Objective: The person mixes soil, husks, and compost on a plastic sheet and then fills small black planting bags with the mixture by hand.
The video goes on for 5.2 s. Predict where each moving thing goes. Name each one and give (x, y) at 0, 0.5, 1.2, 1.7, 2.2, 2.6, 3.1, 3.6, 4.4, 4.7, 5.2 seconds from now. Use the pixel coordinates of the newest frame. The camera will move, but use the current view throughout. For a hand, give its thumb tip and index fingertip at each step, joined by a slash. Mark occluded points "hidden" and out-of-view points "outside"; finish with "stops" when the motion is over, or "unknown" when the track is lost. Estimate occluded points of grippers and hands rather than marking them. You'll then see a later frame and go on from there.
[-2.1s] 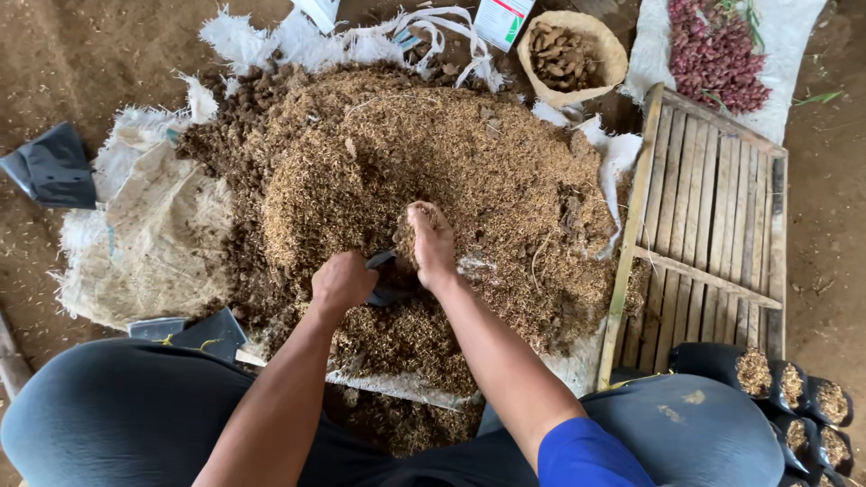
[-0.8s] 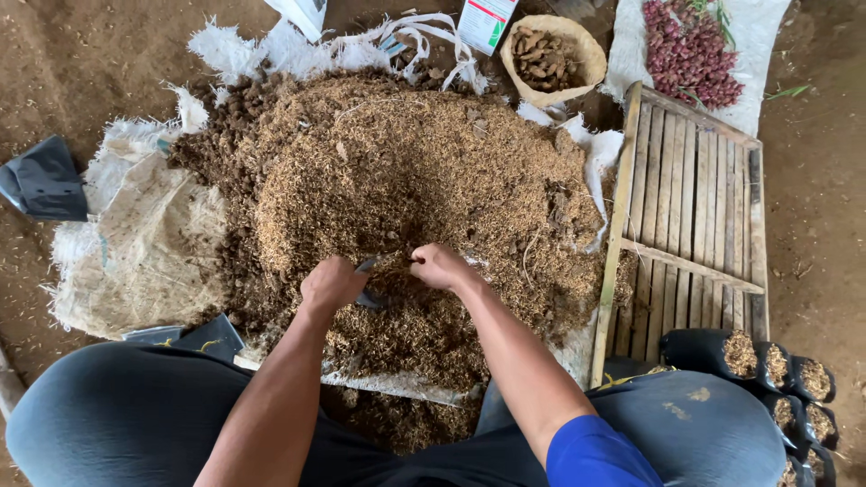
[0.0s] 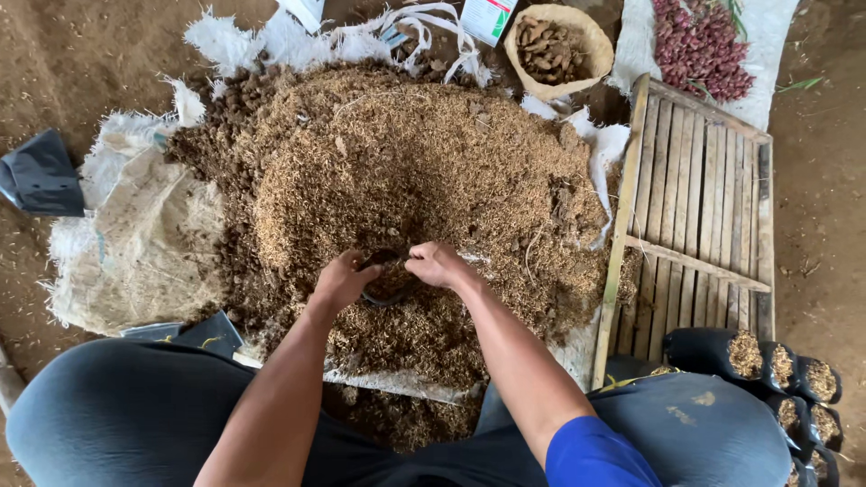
black plastic planting bag: (386, 277) (385, 275) (385, 271) (504, 245) (647, 311) (642, 335) (648, 337) (644, 347) stops
left hand: (383, 267)/(361, 257) (376, 275)/(362, 264) (379, 269)/(365, 274) (511, 241)/(499, 235) (650, 312)/(640, 319) (661, 340)/(645, 339) (677, 345)/(651, 349) (607, 278)/(598, 267) (355, 225)/(353, 224) (108, 229)/(80, 150) (65, 467)/(49, 461)
right hand: (408, 271)/(423, 278) (403, 268)/(409, 257) (421, 265)/(421, 275) (557, 251)/(554, 268) (719, 310)/(710, 315) (721, 347)/(714, 356) (724, 348)/(721, 352) (711, 291)/(700, 291) (623, 287)/(627, 286) (549, 256)/(533, 250) (446, 341)/(419, 317)

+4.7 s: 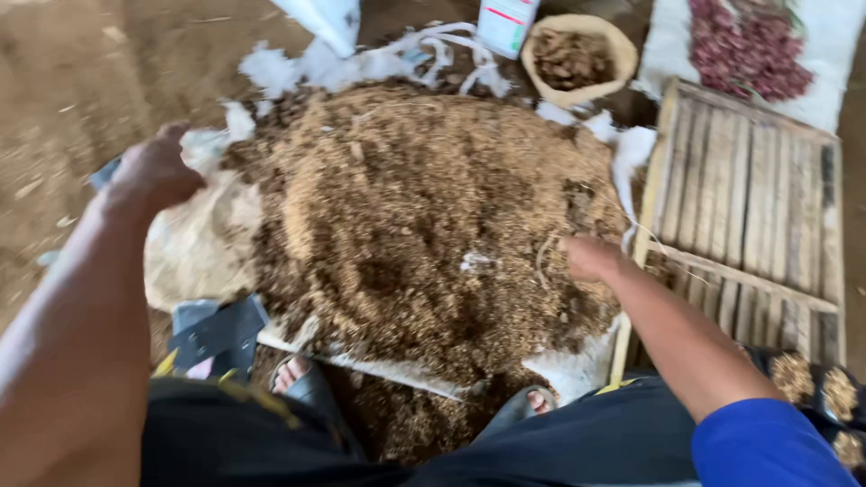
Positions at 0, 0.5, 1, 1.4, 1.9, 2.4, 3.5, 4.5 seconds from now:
black plastic planting bag: hidden (186, 433) (186, 433) (205, 411) (195, 389) (230, 215) (449, 191) (365, 191)
left hand: (195, 185)/(185, 123) (141, 381)/(132, 376) (220, 451)/(195, 452) (251, 427)/(216, 413) (200, 381)/(204, 390) (239, 216)/(224, 211) (430, 176)/(433, 180) (374, 197)/(368, 163)
right hand: (577, 258)/(563, 252) (463, 328)/(442, 304) (449, 325)/(451, 310) (453, 320)/(456, 308) (466, 311)/(466, 302) (450, 249)/(436, 234) (461, 169)/(471, 174) (386, 188)/(390, 195)

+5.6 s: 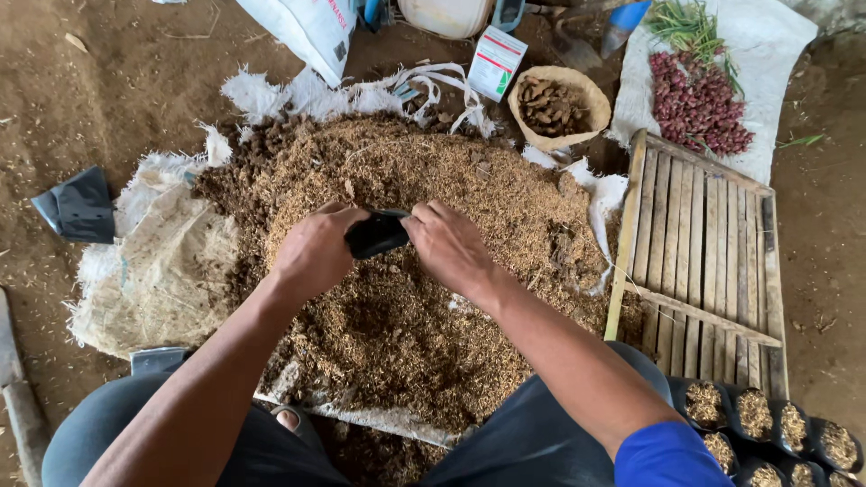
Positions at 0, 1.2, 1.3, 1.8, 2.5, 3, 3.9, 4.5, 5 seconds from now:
black plastic planting bag: (377, 234) (293, 183) (298, 179) (334, 191) (370, 238) (409, 292) (397, 297) (387, 294) (373, 282)
left hand: (340, 247)/(369, 226) (266, 217)/(277, 170) (270, 215)/(284, 171) (306, 208)/(326, 200) (342, 263)/(356, 251) (398, 291)/(395, 291) (379, 301)/(385, 289) (375, 301)/(382, 283) (353, 292)/(365, 266)
right hand: (413, 229)/(416, 236) (381, 253)/(376, 213) (356, 235)/(369, 184) (362, 312)/(363, 285) (410, 278)/(414, 283) (448, 241)/(448, 246) (423, 251)/(421, 241) (398, 316)/(388, 315) (421, 306)/(434, 282)

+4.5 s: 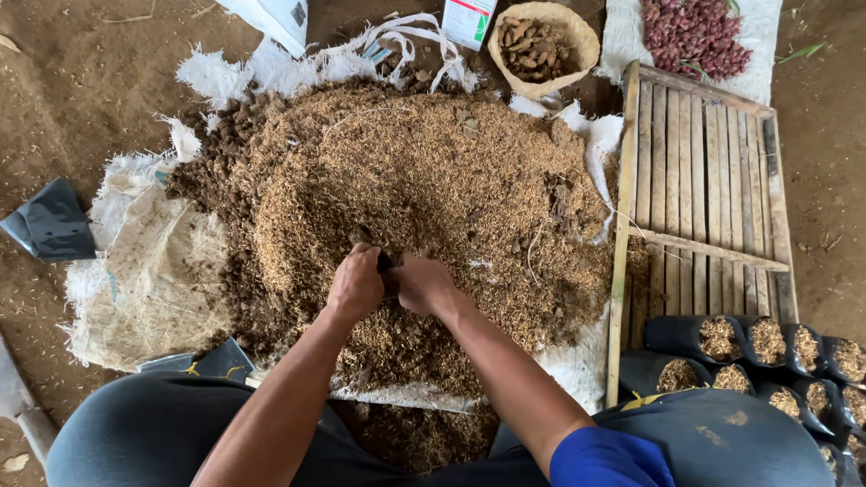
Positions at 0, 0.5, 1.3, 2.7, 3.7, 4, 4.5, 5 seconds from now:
black plastic planting bag: (387, 272) (371, 262) (371, 275) (399, 279) (386, 278) (390, 283) (392, 284) (381, 266)
left hand: (376, 281)/(381, 261) (352, 275)/(360, 247) (350, 294)/(360, 279) (380, 304)/(384, 296) (367, 291)/(377, 291) (368, 289)/(372, 288) (374, 294)/(376, 296) (361, 287)/(366, 277)
right hand: (402, 293)/(392, 293) (424, 280)/(433, 253) (406, 343)/(406, 321) (406, 254)/(399, 264) (389, 304)/(386, 296) (410, 294)/(412, 288) (414, 294)/(413, 296) (380, 268)/(394, 279)

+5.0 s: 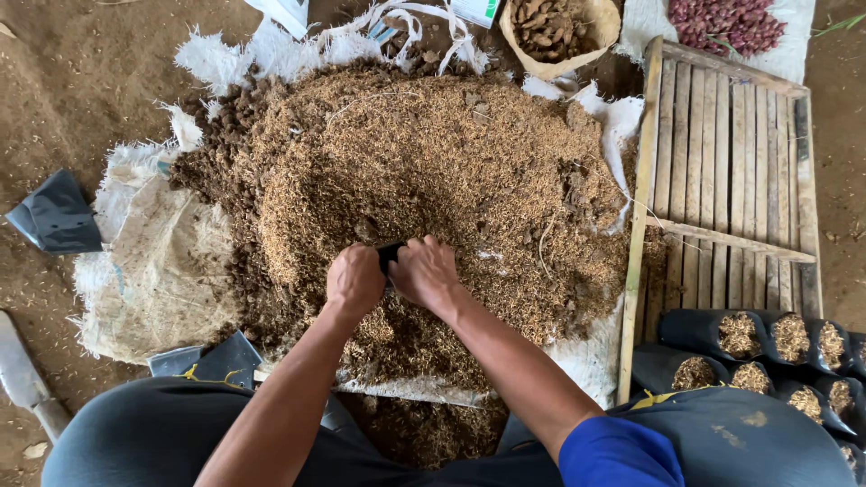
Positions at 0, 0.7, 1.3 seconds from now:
black plastic planting bag: (388, 260) (360, 252) (366, 262)
left hand: (369, 281)/(373, 270) (332, 269)/(339, 244) (344, 281)/(357, 254)
right hand: (387, 262)/(402, 272) (412, 247)/(427, 223) (398, 326)/(394, 308)

